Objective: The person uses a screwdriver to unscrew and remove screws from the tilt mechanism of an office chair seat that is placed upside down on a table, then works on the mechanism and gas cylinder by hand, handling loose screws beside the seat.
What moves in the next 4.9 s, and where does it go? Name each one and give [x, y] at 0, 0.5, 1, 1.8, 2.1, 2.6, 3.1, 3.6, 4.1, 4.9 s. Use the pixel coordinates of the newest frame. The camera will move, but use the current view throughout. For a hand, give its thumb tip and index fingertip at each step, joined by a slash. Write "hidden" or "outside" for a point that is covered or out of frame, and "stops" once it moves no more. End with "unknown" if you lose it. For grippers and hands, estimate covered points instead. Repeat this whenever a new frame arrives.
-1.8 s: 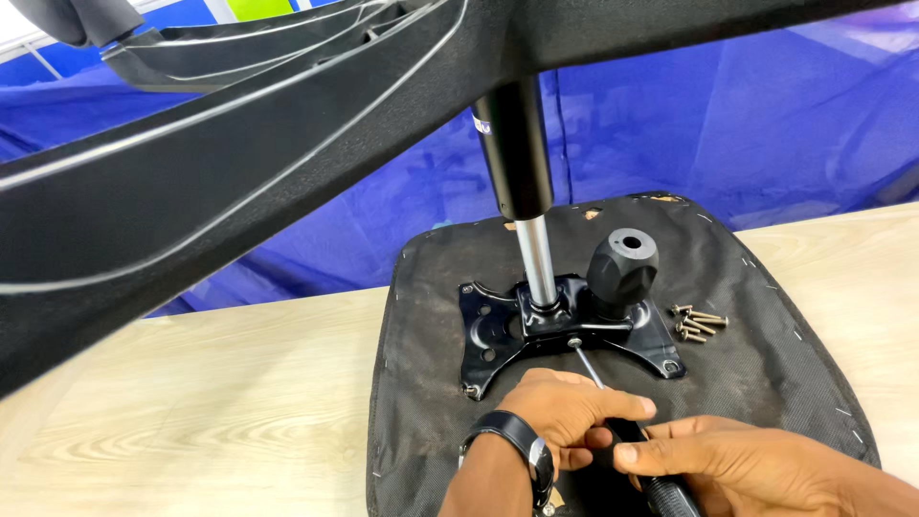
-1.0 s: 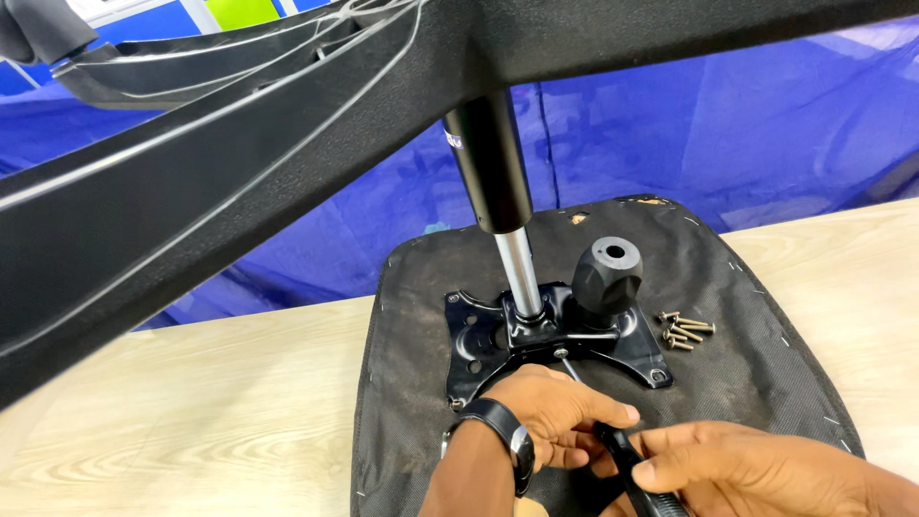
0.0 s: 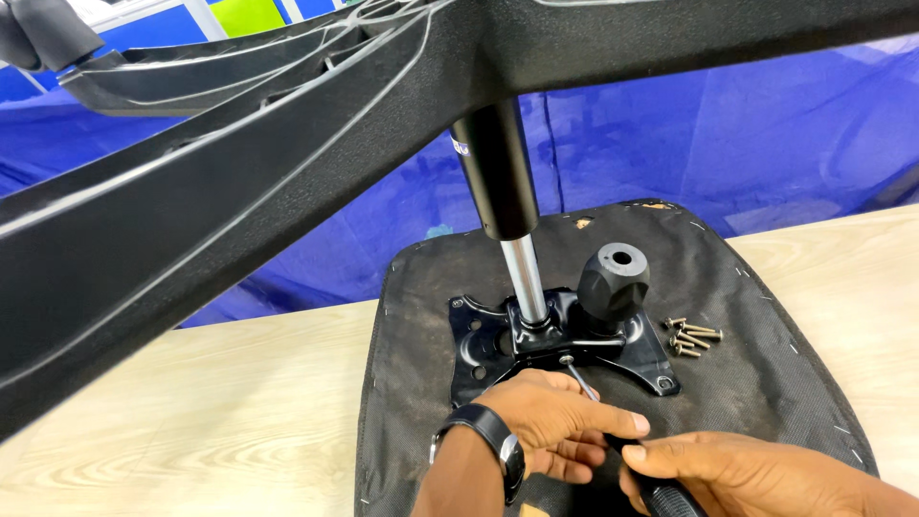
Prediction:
black-handled screwdriver: [626, 451] [626, 452] [614, 456] [609, 449] [591, 453] [607, 448] [616, 440] [620, 453] stops
left hand: [635, 425]/[603, 416] [635, 419]/[602, 408] [635, 428]/[593, 434] [611, 407]/[599, 411] [585, 405]/[596, 408] [630, 401]/[594, 420] [617, 405]/[604, 408] [630, 430]/[599, 440] [631, 419]/[608, 441] [631, 426]/[616, 430]
right hand: [637, 442]/[619, 486] [630, 450]/[621, 480] [612, 449]/[595, 469] [620, 444]/[594, 470] [630, 490]/[599, 499] [609, 445]/[577, 476] [648, 434]/[604, 462] [638, 458]/[627, 488] [636, 475]/[631, 502] [618, 456]/[607, 487]

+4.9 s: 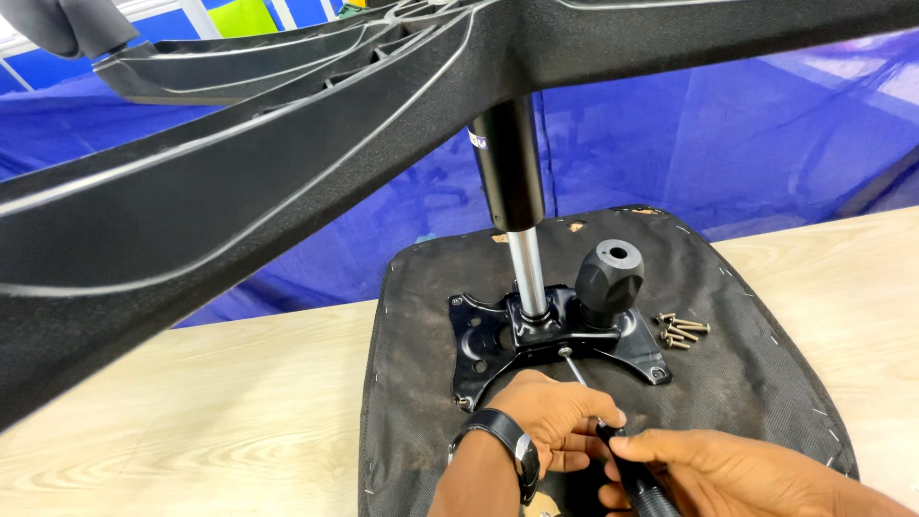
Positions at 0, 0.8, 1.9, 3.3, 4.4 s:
black-handled screwdriver: [615, 439] [618, 432] [639, 451] [647, 407] [640, 288]
left hand: [624, 411]/[609, 416] [627, 393]/[595, 418] [576, 348]/[569, 379] [539, 360]/[556, 367] [523, 246]/[511, 228]
right hand: [612, 440]/[601, 470] [631, 441]/[617, 460] [642, 475]/[640, 489] [644, 442]/[639, 446] [596, 282]/[584, 301]

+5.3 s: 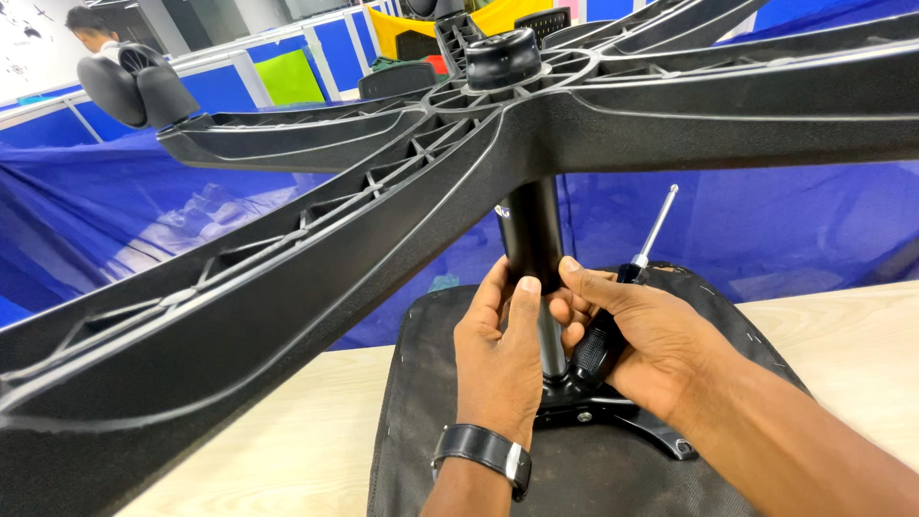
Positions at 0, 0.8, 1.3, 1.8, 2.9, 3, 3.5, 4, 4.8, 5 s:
black-handled screwdriver: [626, 280] [624, 277] [620, 278] [615, 279] [693, 355] [692, 355] [680, 352] [687, 366] [702, 415] [704, 353]
left hand: [529, 282]/[526, 256] [534, 278]/[528, 252] [535, 278]/[529, 249] [532, 281]/[521, 255] [630, 376]/[591, 328] [634, 381]/[593, 318] [660, 371]/[603, 316] [662, 384]/[623, 335] [667, 396]/[614, 334] [671, 386]/[624, 339]
right hand: [570, 264]/[568, 277] [570, 264]/[568, 274] [570, 263]/[561, 276] [569, 262]/[557, 277] [665, 354]/[665, 356] [668, 351]/[666, 353] [663, 347]/[654, 342] [666, 358]/[659, 358] [676, 393]/[677, 409] [680, 373]/[693, 369]

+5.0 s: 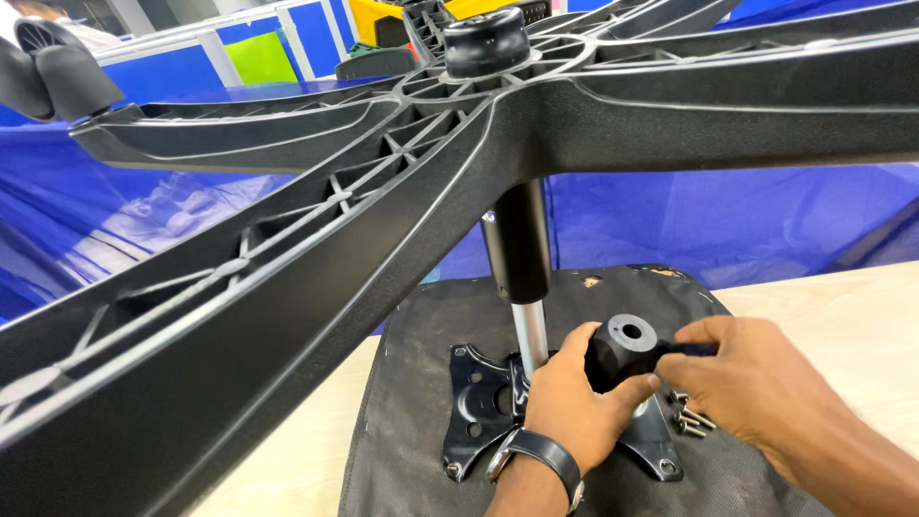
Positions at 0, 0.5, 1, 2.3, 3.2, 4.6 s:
black-handled screwdriver: [689, 349] [725, 271] [707, 263] [639, 292] [585, 296] [566, 300]
left hand: [658, 383]/[611, 335] [652, 374]/[589, 316] [648, 378]/[611, 323] [635, 359]/[609, 311] [533, 282]/[518, 234] [525, 270]/[518, 292]
right hand: [665, 370]/[678, 365] [721, 247]/[786, 243] [723, 223]/[775, 218] [614, 318]/[621, 299] [572, 334]/[557, 255] [566, 343]/[560, 253]

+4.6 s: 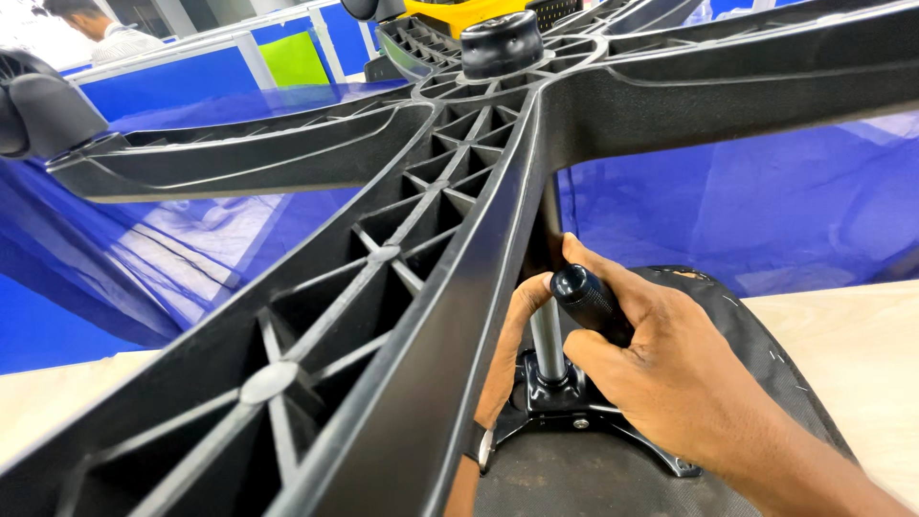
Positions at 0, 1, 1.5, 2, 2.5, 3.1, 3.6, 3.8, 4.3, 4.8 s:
black-handled screwdriver: [589, 302] [587, 303] [661, 296] [638, 330] [627, 341] [624, 349] [640, 348] [647, 358] [635, 375] [627, 378]
five-arm chair base with gas cylinder: [523, 124] [516, 119] [513, 120] [512, 120] [510, 120] [516, 108] [500, 107] stops
left hand: [547, 271]/[539, 293] [550, 285]/[507, 255] [560, 286]/[499, 258] [560, 283]/[527, 244] [554, 283]/[530, 250] [558, 282]/[510, 271] [571, 324]/[529, 269] [562, 394]/[508, 340] [555, 331]/[547, 325] [553, 332]/[551, 303]
right hand: [589, 345]/[583, 253] [583, 344]/[575, 244] [627, 323]/[638, 281] [625, 364]/[635, 313] [617, 371]/[629, 315] [607, 374]/[630, 317] [608, 379]/[634, 322] [608, 394]/[626, 318] [599, 389]/[632, 326] [603, 397]/[640, 348]

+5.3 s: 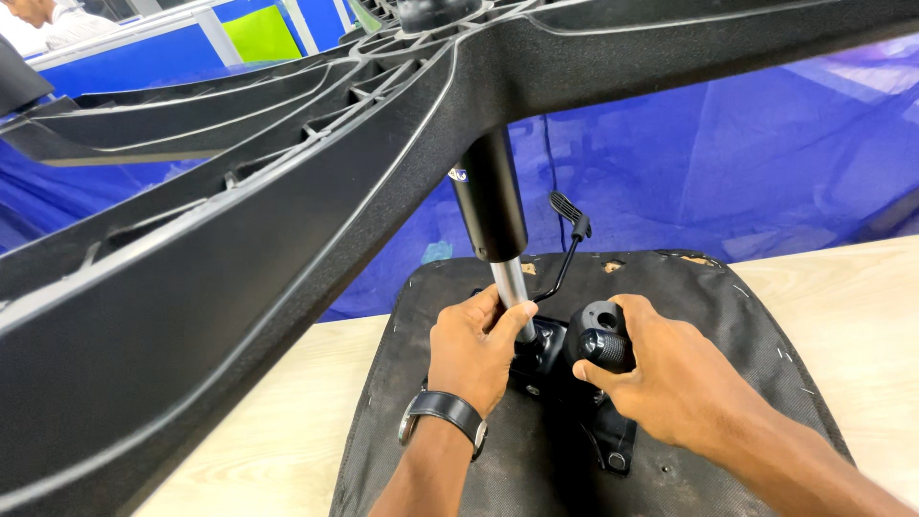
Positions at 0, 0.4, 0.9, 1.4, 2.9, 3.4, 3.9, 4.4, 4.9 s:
black-handled screwdriver: [607, 349] [623, 344] [727, 330] [700, 267] [718, 229] [684, 228] [655, 221] stops
left hand: [530, 306]/[523, 284] [529, 305]/[524, 292] [522, 335]/[516, 341] [593, 304]/[605, 310] [586, 299]/[604, 304] [587, 312]/[607, 301] [618, 301]/[627, 298] [619, 300]/[622, 293] [607, 305]/[612, 295]
right hand: [578, 369]/[615, 312] [592, 374]/[614, 327] [690, 311]/[696, 302] [690, 251]/[710, 240] [735, 188]/[759, 179] [684, 216]/[763, 97] [663, 173]/[687, 96] [656, 176]/[685, 136] [673, 172]/[686, 131]

